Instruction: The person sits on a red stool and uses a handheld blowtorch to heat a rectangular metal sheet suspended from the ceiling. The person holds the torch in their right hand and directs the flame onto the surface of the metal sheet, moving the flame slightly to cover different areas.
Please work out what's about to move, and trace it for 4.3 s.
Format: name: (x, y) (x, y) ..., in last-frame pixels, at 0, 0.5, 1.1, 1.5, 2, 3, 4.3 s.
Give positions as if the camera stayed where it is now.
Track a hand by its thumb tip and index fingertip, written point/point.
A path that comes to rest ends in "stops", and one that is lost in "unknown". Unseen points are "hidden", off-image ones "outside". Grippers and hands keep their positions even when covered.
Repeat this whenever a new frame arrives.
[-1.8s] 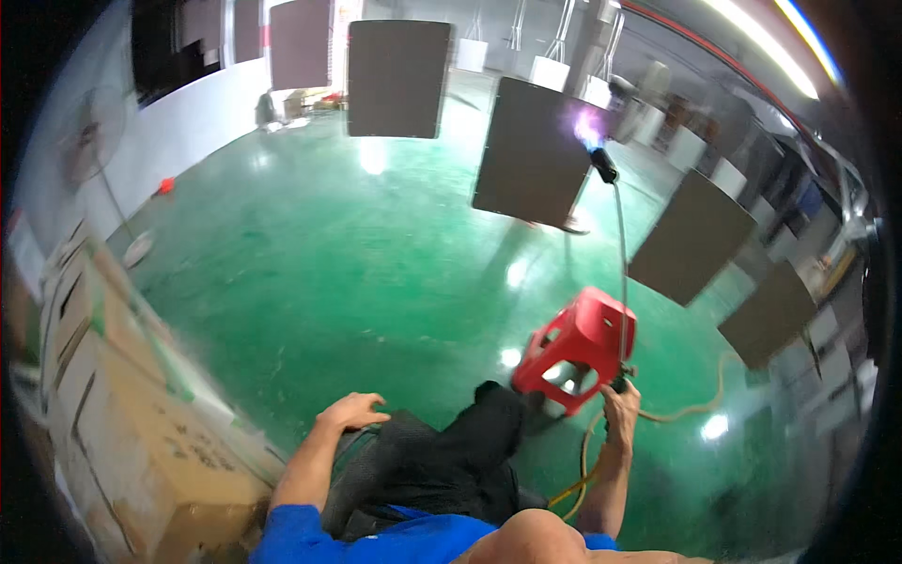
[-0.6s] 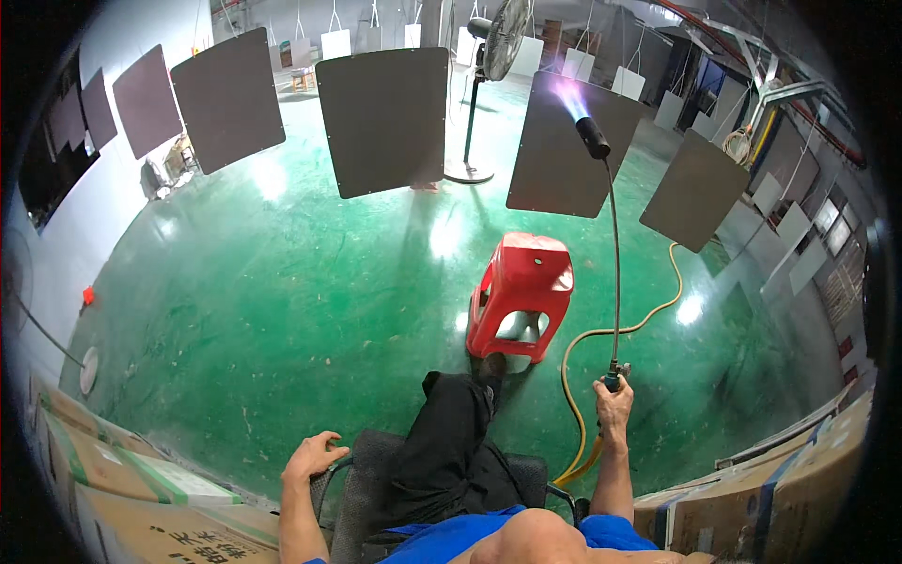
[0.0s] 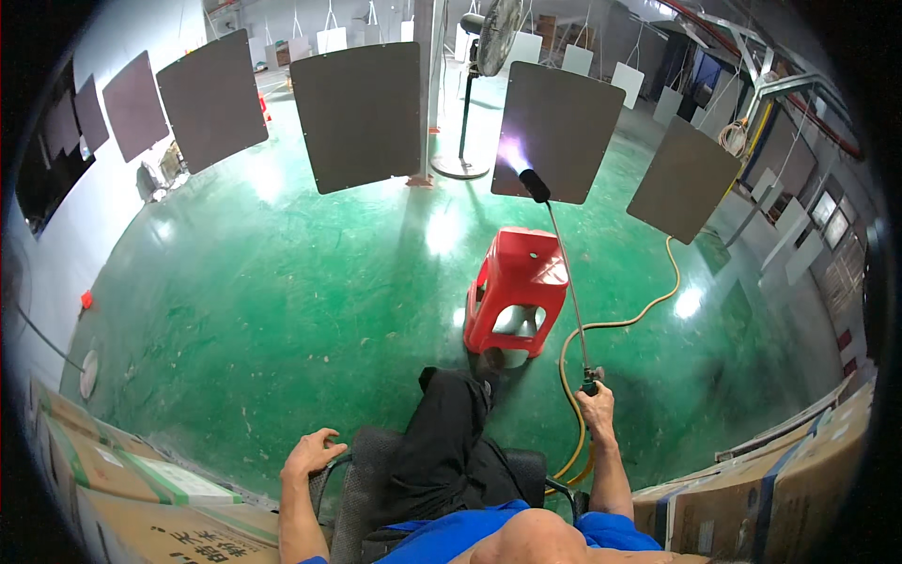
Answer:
long-wand gas blowtorch: (571, 282) (571, 307) (595, 308) (616, 250) (572, 233) (576, 254) (540, 284)
right hand: (578, 392)/(584, 392) (577, 404)/(583, 405) (590, 411)/(596, 412) (607, 367)/(612, 369) (584, 357)/(591, 356) (581, 372)/(588, 372) (569, 386)/(578, 386)

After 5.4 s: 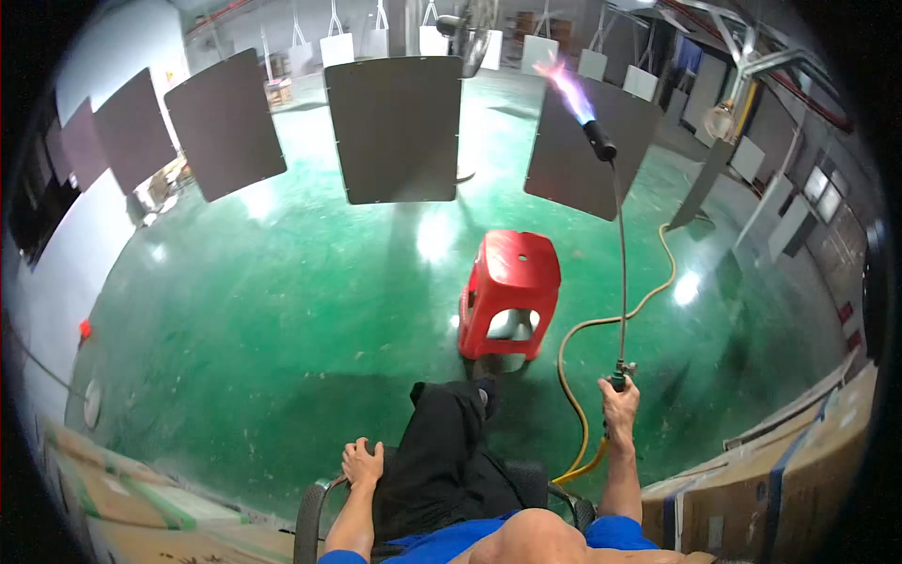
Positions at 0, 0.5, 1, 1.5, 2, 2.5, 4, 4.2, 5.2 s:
long-wand gas blowtorch: (623, 257) (609, 266) (579, 303) (601, 323) (623, 307) (637, 255) (589, 254) (576, 226) (536, 270)
left hand: (382, 446)/(366, 441) (384, 446)/(368, 442) (385, 444)/(368, 439) (383, 445)/(367, 440) (385, 444)/(367, 438) (366, 457)/(351, 434) (345, 467)/(334, 455) (348, 465)/(336, 453) (353, 461)/(342, 449)
right hand: (604, 380)/(609, 382) (596, 383)/(603, 386) (580, 401)/(590, 404) (591, 420)/(597, 424) (604, 410)/(610, 416) (613, 369)/(618, 373) (594, 372)/(600, 374) (587, 346)/(594, 350) (576, 375)/(585, 376)

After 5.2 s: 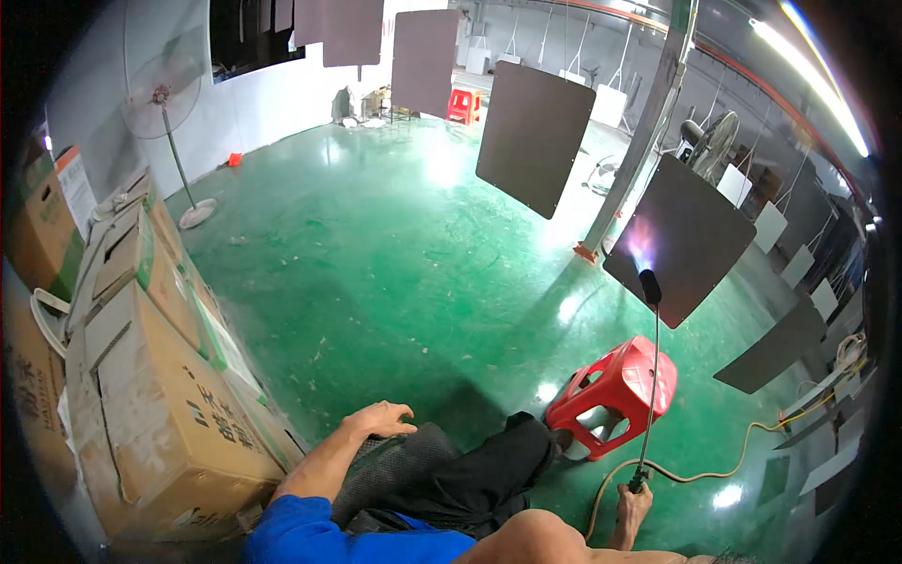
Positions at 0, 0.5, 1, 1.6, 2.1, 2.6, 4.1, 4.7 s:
long-wand gas blowtorch: (654, 384) (663, 418) (724, 432) (726, 436) (704, 446) (681, 449) (726, 418) (681, 433)
right hand: (624, 486)/(630, 490) (618, 513)/(622, 514) (642, 515)/(644, 521) (646, 516)/(646, 521) (630, 522)/(631, 527) (620, 521)/(619, 529) (656, 499)/(657, 503) (625, 518)/(629, 522)

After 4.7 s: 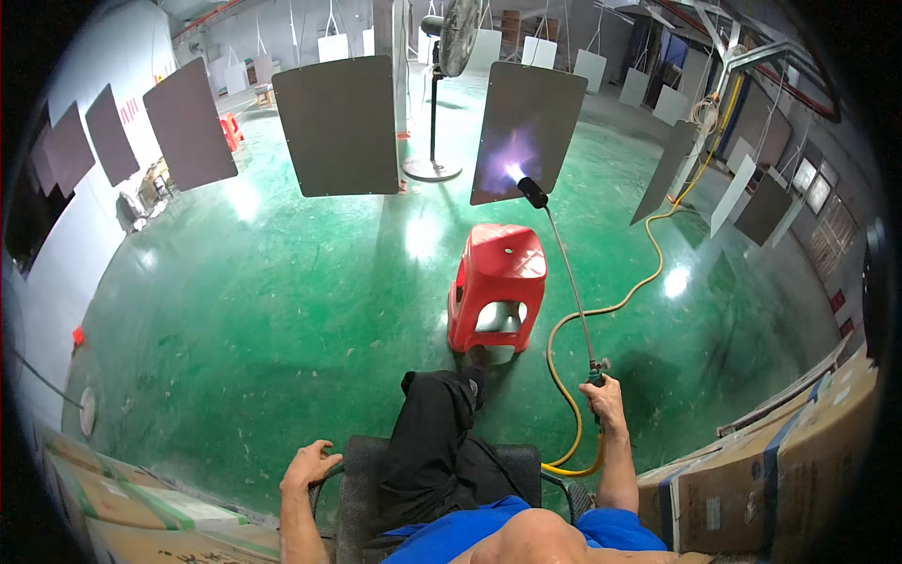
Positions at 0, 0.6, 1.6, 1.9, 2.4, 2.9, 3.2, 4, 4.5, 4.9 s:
long-wand gas blowtorch: (572, 282) (586, 248) (542, 242) (519, 278) (523, 292) (547, 282) (556, 251) (570, 247) (617, 250) (629, 252)
left hand: (340, 458)/(327, 445) (340, 457)/(326, 443) (338, 457)/(325, 442) (339, 457)/(325, 444) (338, 457)/(325, 444) (339, 455)/(325, 444) (340, 453)/(328, 441) (349, 454)/(336, 439) (371, 436)/(358, 429) (369, 435)/(355, 433)
right hand: (583, 385)/(589, 385) (583, 351)/(588, 354) (562, 371)/(568, 369) (554, 393)/(562, 391) (551, 390)/(559, 391) (557, 374)/(565, 377) (565, 354)/(570, 356) (578, 365)/(584, 364) (596, 364)/(600, 367) (600, 368)/(605, 369)

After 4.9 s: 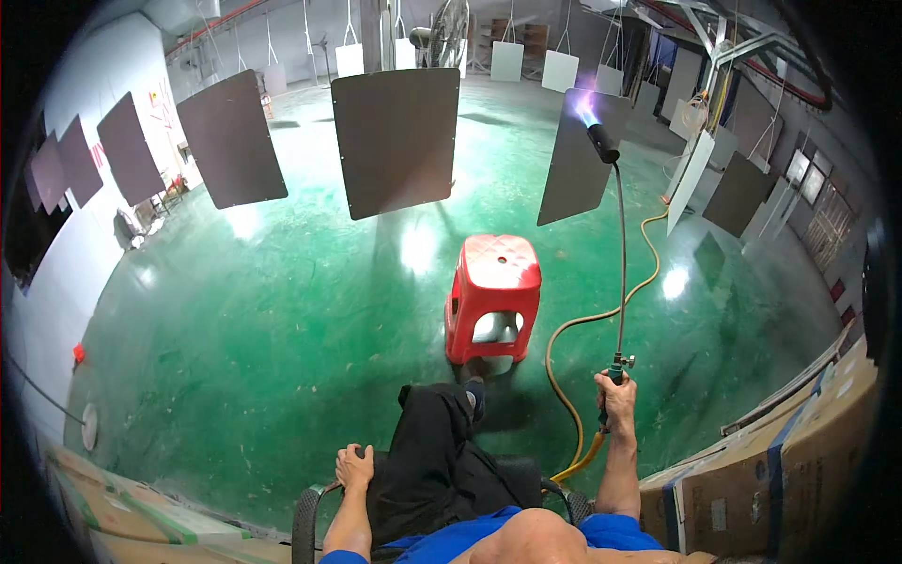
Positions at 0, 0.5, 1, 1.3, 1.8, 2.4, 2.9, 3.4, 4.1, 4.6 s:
long-wand gas blowtorch: (623, 257) (594, 269) (567, 305) (572, 309) (598, 293) (611, 245) (576, 256) (554, 292) (566, 243) (538, 228)
left hand: (370, 449)/(357, 448) (371, 450)/(358, 449) (369, 450)/(357, 449) (369, 450)/(357, 449) (369, 450)/(357, 449) (371, 453)/(352, 441) (318, 472)/(303, 460) (327, 468)/(314, 460) stops
right hand: (598, 374)/(603, 375) (585, 386)/(590, 386) (572, 404)/(577, 406) (572, 400)/(578, 405) (588, 376)/(594, 381) (600, 344)/(605, 345) (581, 371)/(584, 371) (569, 392)/(574, 394) (571, 352)/(574, 354) (557, 357)/(562, 354)

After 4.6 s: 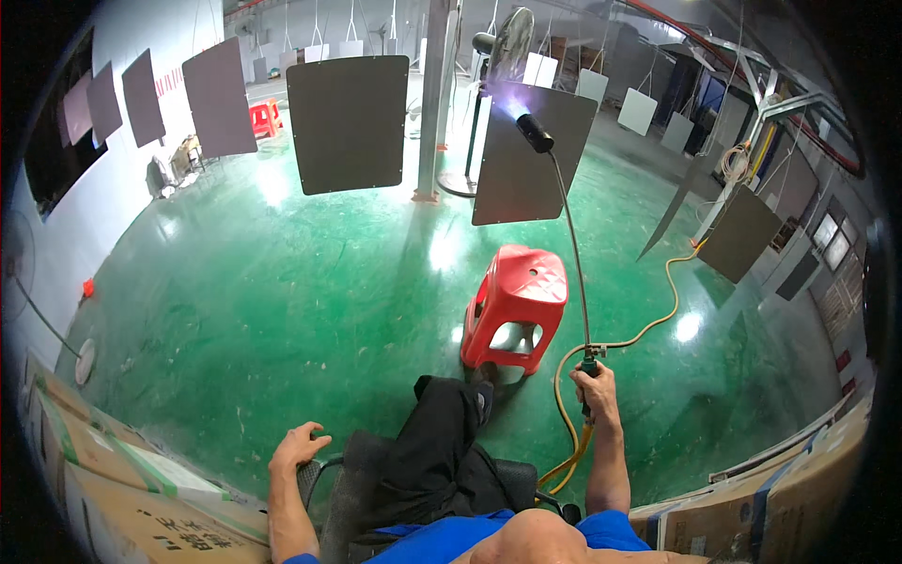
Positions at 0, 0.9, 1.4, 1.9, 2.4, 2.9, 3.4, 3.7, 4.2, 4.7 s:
long-wand gas blowtorch: (576, 247) (542, 312) (570, 298) (596, 240) (570, 251) (539, 298) (559, 256) (549, 222) (508, 266) (538, 291)
left hand: (329, 440)/(317, 428) (327, 442)/(315, 430) (329, 441)/(317, 430) (338, 447)/(328, 434) (343, 449)/(332, 435) (349, 447)/(338, 433) (356, 450)/(346, 436) (365, 454)/(355, 439) (360, 456)/(351, 441) (347, 447)/(337, 436)
right hand: (573, 373)/(579, 371) (556, 410)/(563, 411) (569, 390)/(576, 393) (586, 348)/(591, 350) (572, 371)/(577, 372) (560, 403)/(565, 403) (569, 379)/(574, 379) (558, 357)/(564, 358) (549, 389)/(554, 385) (553, 403)/(557, 402)

